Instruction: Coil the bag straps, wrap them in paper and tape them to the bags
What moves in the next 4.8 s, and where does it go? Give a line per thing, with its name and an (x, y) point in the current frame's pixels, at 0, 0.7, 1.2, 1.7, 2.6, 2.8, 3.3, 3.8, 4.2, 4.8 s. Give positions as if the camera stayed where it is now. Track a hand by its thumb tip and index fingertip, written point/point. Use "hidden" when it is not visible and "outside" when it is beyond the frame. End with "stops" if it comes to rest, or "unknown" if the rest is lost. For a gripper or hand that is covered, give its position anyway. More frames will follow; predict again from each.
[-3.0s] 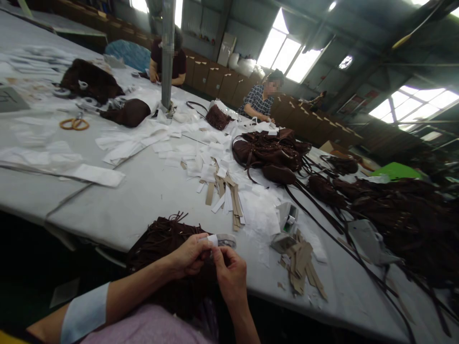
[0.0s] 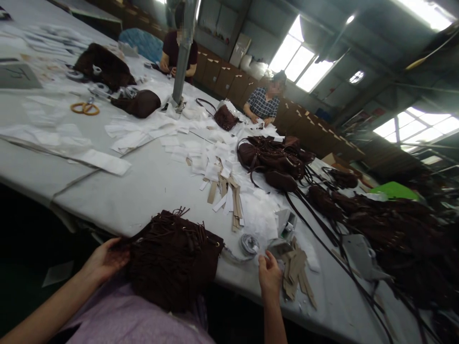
brown fringed bag: (174, 260) (170, 271) (178, 261) (186, 251) (186, 256) (180, 259) (174, 268) (178, 269) (176, 267) (170, 271)
long white paper strip: hidden hidden hidden hidden (263, 247) (241, 218) (206, 215) (216, 235) (243, 210) (194, 228)
left hand: (127, 241)/(127, 239) (179, 232)/(183, 229) (188, 225)/(184, 231) (189, 227)/(184, 235) (187, 218)/(183, 228) (185, 209)/(182, 215) (191, 228)/(185, 231) (181, 249)/(179, 252) (180, 209)/(181, 221) (188, 228)/(181, 231)

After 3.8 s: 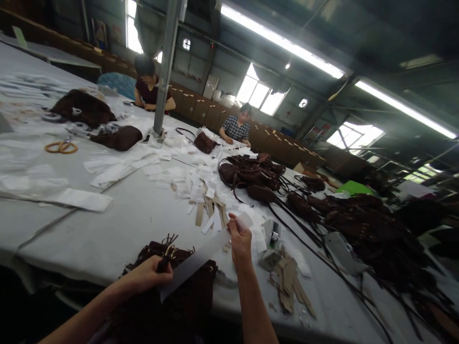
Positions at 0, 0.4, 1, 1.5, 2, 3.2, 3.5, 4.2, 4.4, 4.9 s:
brown fringed bag: (169, 301) (166, 297) (160, 305) (163, 306) (164, 306) (162, 301) (161, 303) stops
long white paper strip: (204, 254) (222, 223) (182, 252) (193, 241) (189, 242) (193, 240) (192, 238) (188, 242) (186, 243) (188, 237)
left hand: (171, 278)/(168, 282) (167, 234)/(168, 247) (176, 252)/(169, 258) (179, 252)/(171, 260) (178, 249)/(168, 263) (170, 246)/(169, 256) (172, 253)/(165, 270) (169, 253)/(165, 270) (168, 258)/(167, 259) (166, 260)/(173, 243)
right hand: (231, 218)/(230, 215) (222, 219)/(214, 211) (193, 247)/(191, 243) (177, 256)/(177, 262) (181, 252)/(177, 262) (188, 248)/(186, 252) (188, 247)/(185, 251) (181, 250)/(177, 253) (183, 248)/(178, 250) (186, 241)/(180, 249)

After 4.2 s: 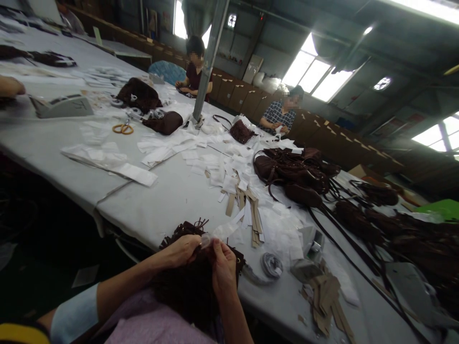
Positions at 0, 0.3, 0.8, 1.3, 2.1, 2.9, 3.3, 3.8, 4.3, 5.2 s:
brown fringed bag: (194, 283) (194, 283) (192, 283) (192, 283) (190, 283) (190, 280) (192, 277) (197, 278) (200, 274) (197, 277)
long white paper strip: (221, 233) (219, 233) (222, 228) (219, 229) (209, 238) (207, 237) (231, 238) (239, 266) (240, 311) (258, 316)
left hand: (203, 239)/(198, 254) (202, 244)/(201, 244) (201, 245)/(206, 230) (200, 249)/(211, 230) (198, 247)/(207, 235) (201, 238)/(201, 236) (195, 245)/(194, 244) (189, 235)/(186, 233) (199, 230)/(197, 228) (204, 243)/(201, 239)

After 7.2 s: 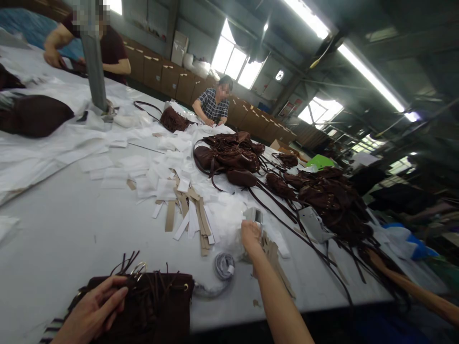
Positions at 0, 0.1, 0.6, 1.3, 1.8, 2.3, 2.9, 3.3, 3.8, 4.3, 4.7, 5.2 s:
brown fringed bag: (140, 308) (139, 308) (138, 310) outside outside outside outside outside outside outside outside outside
white paper strip: hidden hidden (249, 216) (147, 269) (138, 291) (151, 273) (141, 285) (142, 277) (141, 276) (123, 285) (130, 262) (125, 255)
left hand: (128, 286)/(127, 280) (127, 286)/(127, 280) (127, 286)/(129, 281) (126, 267)/(124, 277) (133, 290)/(118, 308) (115, 298)/(114, 310) (120, 307)/(119, 320) (126, 298)/(137, 293) (114, 312)/(134, 267) (109, 305)/(111, 294) (105, 285)/(120, 266) (107, 274)/(106, 278)

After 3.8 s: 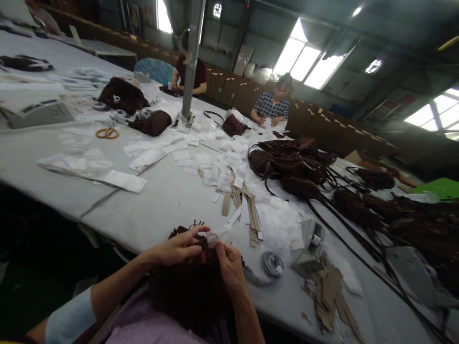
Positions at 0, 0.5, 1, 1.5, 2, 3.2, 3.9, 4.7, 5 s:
brown fringed bag: (190, 287) (191, 289) (190, 281) (190, 282) (191, 284) (186, 284) (186, 285) (181, 284) (177, 276)
white paper strip: (215, 237) (207, 237) (210, 225) (205, 219) (200, 221) (212, 212) (193, 225) (190, 216) (197, 201)
left hand: (202, 250)/(210, 230) (201, 244)/(198, 240) (198, 231)/(202, 225) (197, 226)/(194, 230) (187, 233)/(188, 234) (191, 233)/(191, 234) (184, 235)/(187, 236) (183, 224)/(186, 228) (192, 213)/(191, 220)
right hand: (216, 242)/(208, 252) (206, 239)/(200, 255) (205, 232)/(200, 246) (198, 228)/(196, 238) (201, 224)/(198, 238) (202, 217)/(204, 228) (192, 227)/(193, 237) (192, 220)/(192, 228) (208, 213)/(206, 218)

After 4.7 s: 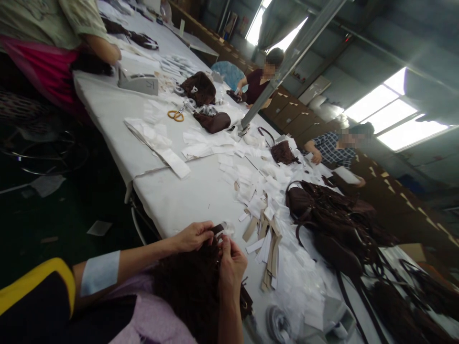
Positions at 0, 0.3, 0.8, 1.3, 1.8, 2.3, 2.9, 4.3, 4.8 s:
brown fringed bag: (195, 294) (197, 286) (200, 286) (197, 290) (202, 289) (203, 290) (223, 300) (224, 318) (210, 304)
white paper strip: (224, 229) (239, 221) (238, 233) (233, 235) (226, 236) (232, 253) (274, 271) (282, 277) (257, 263)
left hand: (215, 234)/(216, 239) (230, 230)/(226, 235) (229, 241)/(231, 246) (216, 242)/(220, 241) (218, 236)/(216, 241) (211, 247)/(213, 251) (262, 264)/(256, 266) (284, 282)/(267, 279) (247, 262)/(235, 257)
right hand: (226, 235)/(220, 241) (244, 237)/(237, 240) (241, 241)/(237, 239) (231, 241)/(227, 242) (214, 247)/(207, 251) (258, 246)/(252, 247) (285, 270)/(282, 261) (287, 291)/(291, 275) (264, 275)/(265, 264)

